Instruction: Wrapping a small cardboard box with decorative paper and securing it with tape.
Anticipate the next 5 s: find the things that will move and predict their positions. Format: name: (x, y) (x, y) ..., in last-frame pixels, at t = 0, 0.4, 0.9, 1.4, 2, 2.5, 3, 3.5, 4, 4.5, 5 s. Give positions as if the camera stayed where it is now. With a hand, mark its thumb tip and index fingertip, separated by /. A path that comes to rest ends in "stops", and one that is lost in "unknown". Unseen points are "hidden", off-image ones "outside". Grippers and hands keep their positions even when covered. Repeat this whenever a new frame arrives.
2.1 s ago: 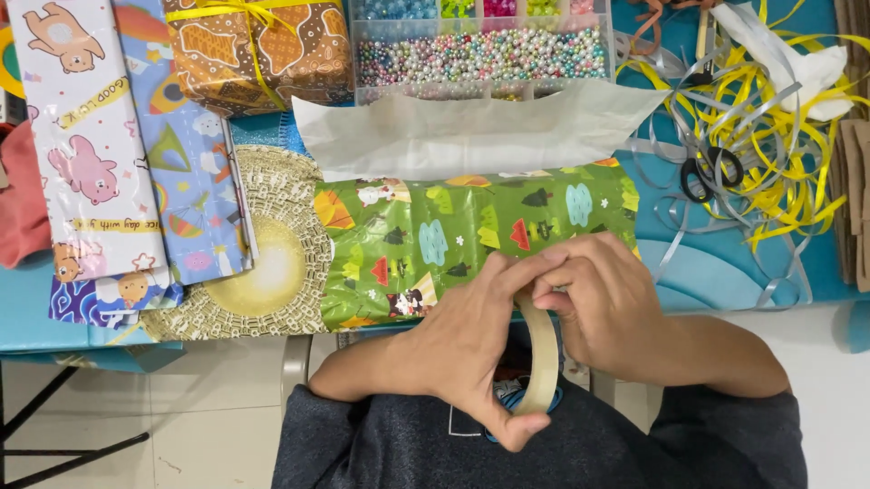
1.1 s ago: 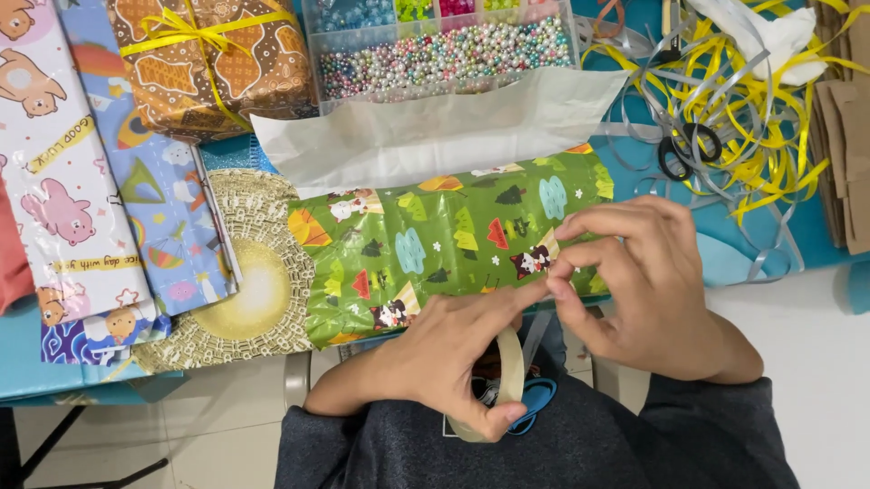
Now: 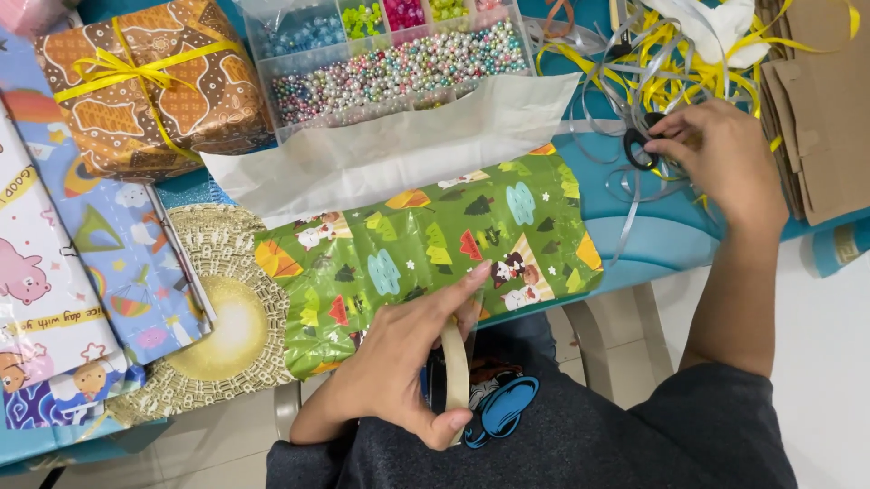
roll of clear tape: (450, 378) (455, 374) (454, 372) (445, 388) (435, 383) (432, 383) (432, 382) (475, 340) (717, 93) (683, 113) (683, 113)
black-handled scissors: (644, 139) (645, 137) (650, 133) (701, 124) (564, 319) (554, 319) (664, 138) (640, 145) stops
left hand: (470, 412)/(481, 271) (474, 411)/(485, 270) (475, 411)/(482, 267) (467, 419)/(472, 270) (468, 409)/(471, 263) (470, 408)/(474, 264) (469, 414)/(453, 261) (512, 400)/(382, 292) (479, 388)/(386, 285) (467, 343)/(404, 216) (471, 330)/(405, 205)
right hand: (651, 147)/(658, 136) (625, 111)/(648, 92) (664, 133)/(679, 111) (701, 145)/(714, 97) (589, 352)/(539, 314) (576, 317)/(524, 312) (636, 178)/(685, 127) (547, 420)/(513, 350) (688, 127)/(708, 100) (480, 331)/(419, 198) (413, 133)/(409, 92)

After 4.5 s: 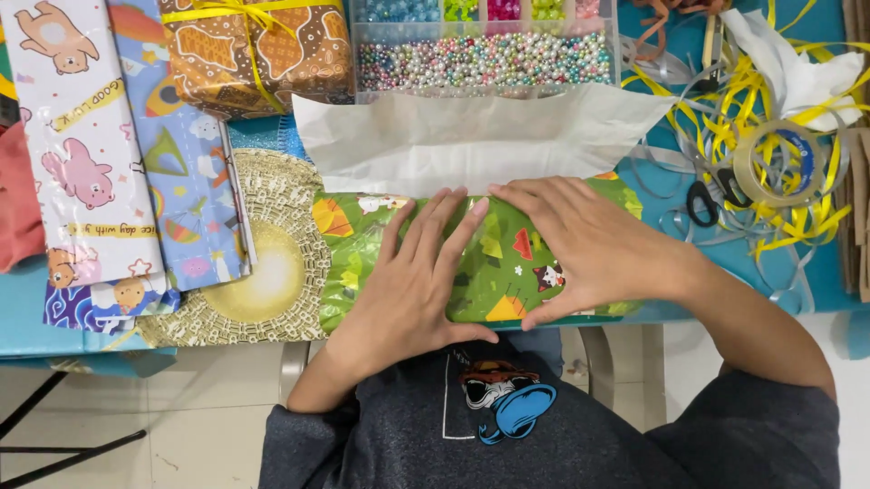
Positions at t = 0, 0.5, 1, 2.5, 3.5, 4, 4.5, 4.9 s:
left hand: (506, 344)/(479, 206) (512, 332)/(481, 196) (506, 331)/(479, 222) (504, 309)/(502, 274) (495, 314)/(489, 272) (502, 313)/(499, 276) (497, 314)/(519, 293) (502, 309)/(481, 255)
right hand: (520, 335)/(491, 192) (500, 127)/(511, 86) (519, 209)/(520, 204) (528, 303)/(526, 292) (482, 357)/(477, 341) (505, 303)/(504, 286) (510, 315)/(512, 315) (523, 292)/(525, 291)

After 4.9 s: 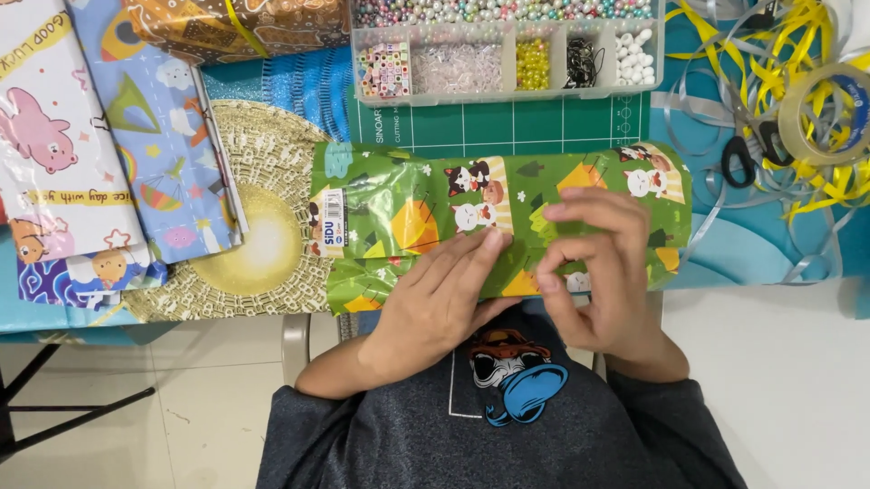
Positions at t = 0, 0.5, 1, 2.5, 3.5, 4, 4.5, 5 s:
box in green patterned wrapping paper: (499, 223) (499, 220) (499, 222) (499, 223) (495, 217) (478, 222) (479, 230) (463, 226)
left hand: (516, 286)/(498, 229) (514, 285)/(520, 247) (516, 287)/(509, 240) (515, 292)/(504, 251) (395, 270)/(386, 256) (331, 210)/(339, 226) (597, 353)/(576, 209) (581, 319)/(605, 219)
right hand: (544, 270)/(545, 269) (535, 243)/(539, 239) (521, 255)/(537, 245) (526, 235)/(526, 222) (665, 189)/(698, 168) (639, 202)/(684, 179) (645, 193)/(686, 169) (596, 197)/(633, 160)

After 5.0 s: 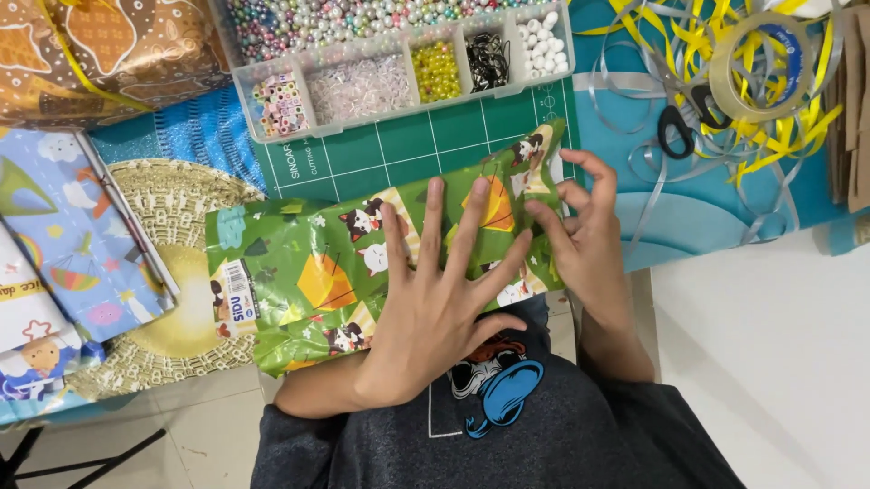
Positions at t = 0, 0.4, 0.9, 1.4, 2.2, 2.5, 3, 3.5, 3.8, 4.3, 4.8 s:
box in green patterned wrapping paper: (394, 255) (394, 261) (390, 264) (392, 262) (399, 261) (401, 263) (386, 263) (387, 262) (381, 259) (373, 256) (368, 258)
left hand: (532, 329)/(535, 228) (519, 282)/(512, 239) (504, 296)/(513, 245) (527, 285)/(519, 245) (518, 285)/(523, 248) (510, 298)/(522, 249) (512, 299)/(514, 253) (529, 295)/(500, 274) (516, 287)/(495, 275) (497, 302)/(484, 291) (490, 291)/(492, 275)
right hand: (529, 201)/(561, 156) (563, 307)/(573, 171) (563, 293)/(573, 228) (516, 305)/(527, 283) (561, 219)/(567, 183) (523, 155)/(530, 150) (522, 339)/(522, 256) (526, 259)/(531, 265) (506, 267)/(518, 239) (514, 259)/(512, 268) (500, 255)/(504, 242)

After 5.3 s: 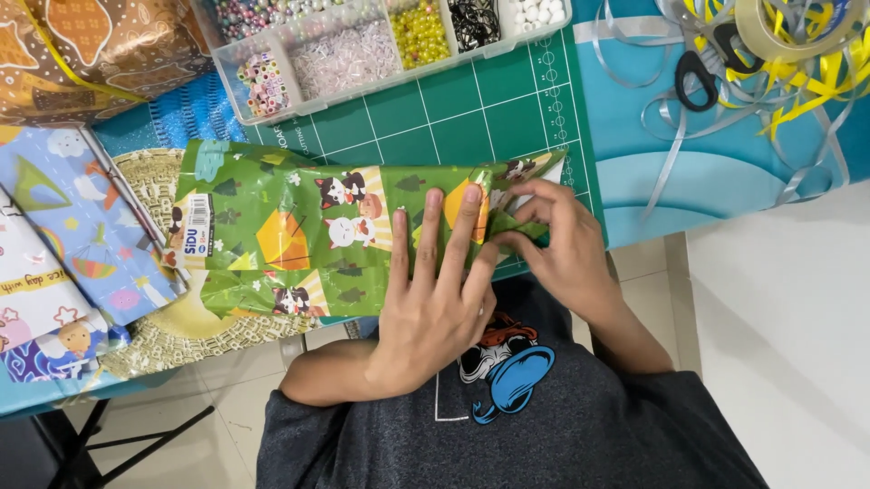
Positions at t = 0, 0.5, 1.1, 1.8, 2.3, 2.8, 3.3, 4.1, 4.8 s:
box in green patterned wrapping paper: (357, 235) (357, 237) (358, 237) (356, 236) (352, 238) (347, 239) (350, 235) (340, 225) (339, 224)
left hand: (480, 268)/(491, 239) (475, 265)/(486, 246) (489, 268)/(489, 245) (494, 267)/(493, 216) (487, 268)/(494, 202) (489, 263)/(490, 194) (475, 268)/(477, 208) (472, 267)/(489, 245) (472, 272)/(479, 244)
right hand: (504, 232)/(523, 189) (481, 240)/(537, 194) (501, 306)/(496, 267) (499, 297)/(508, 218) (500, 186)/(518, 136) (510, 218)/(508, 220) (504, 233)/(509, 235) (482, 275)/(487, 260) (506, 234)/(492, 214)

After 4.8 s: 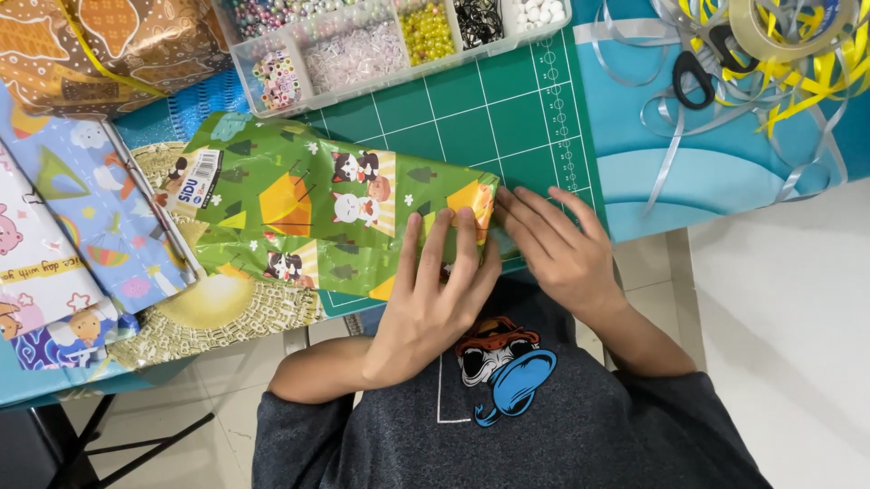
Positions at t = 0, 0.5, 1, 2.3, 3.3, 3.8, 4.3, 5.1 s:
left hand: (475, 258)/(482, 232) (481, 259)/(491, 219) (484, 276)/(487, 224) (468, 270)/(489, 224) (474, 254)/(482, 206) (467, 243)/(470, 223) (456, 283)/(464, 244) (455, 276)/(448, 260)
right hand: (509, 225)/(495, 205) (500, 236)/(494, 228) (470, 282)/(486, 254) (524, 208)/(515, 217) (487, 208)/(522, 194) (487, 246)/(506, 266) (472, 277)/(486, 292) (490, 290)/(490, 267)

